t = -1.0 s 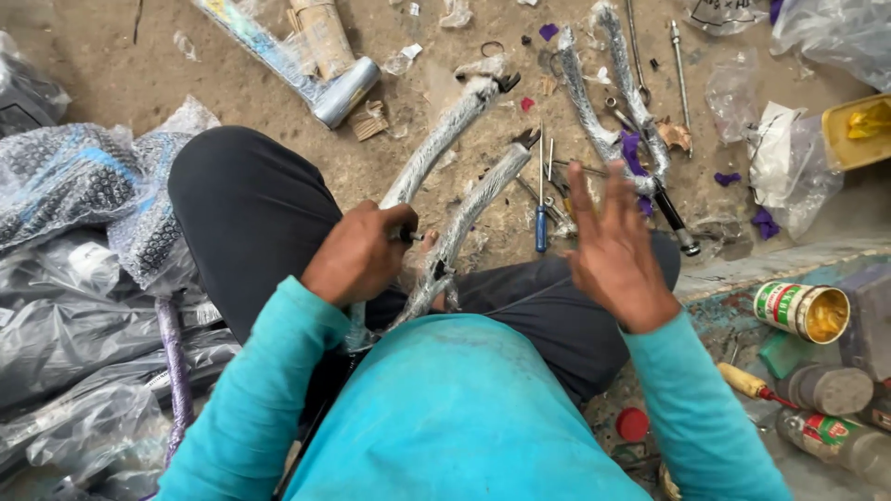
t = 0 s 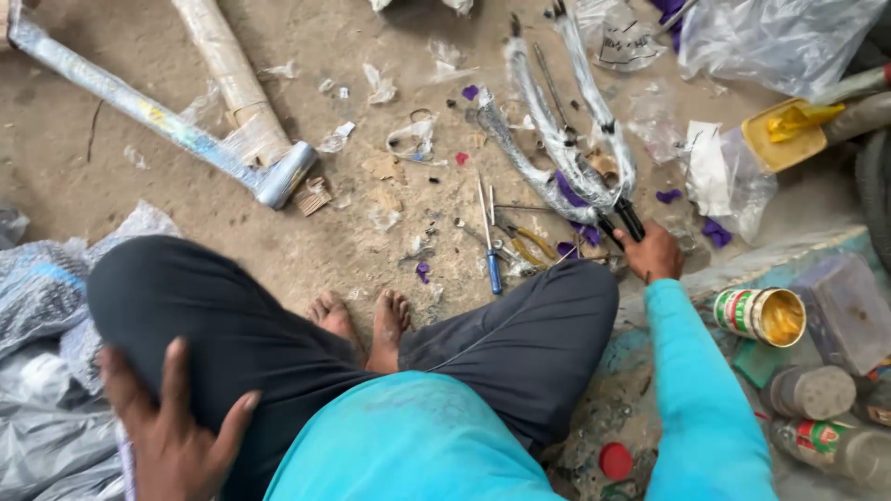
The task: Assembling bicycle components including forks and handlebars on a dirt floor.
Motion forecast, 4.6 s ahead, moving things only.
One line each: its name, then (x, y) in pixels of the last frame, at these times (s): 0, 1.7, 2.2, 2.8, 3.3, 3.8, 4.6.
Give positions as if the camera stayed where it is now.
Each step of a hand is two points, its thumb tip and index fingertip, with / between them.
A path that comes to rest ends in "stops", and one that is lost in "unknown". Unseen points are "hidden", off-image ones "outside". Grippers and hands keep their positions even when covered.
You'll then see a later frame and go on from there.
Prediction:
plastic-wrapped bicycle fork with black steerer tube: (585, 139) (549, 172) stops
purple wrapped handlebar: (127, 466) hidden hidden hidden outside outside outside
right hand: (611, 230)/(632, 233) (417, 352)/(424, 342) unknown

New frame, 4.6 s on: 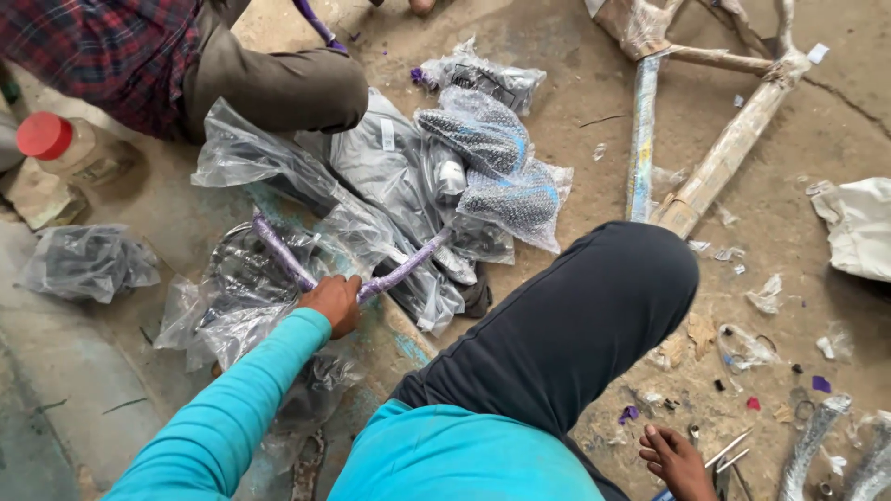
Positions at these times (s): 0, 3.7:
purple wrapped handlebar: (334, 295) (193, 250)
left hand: (352, 302)/(352, 291) (260, 224)/(242, 207)
right hand: (652, 428)/(646, 430) (680, 498)/outside

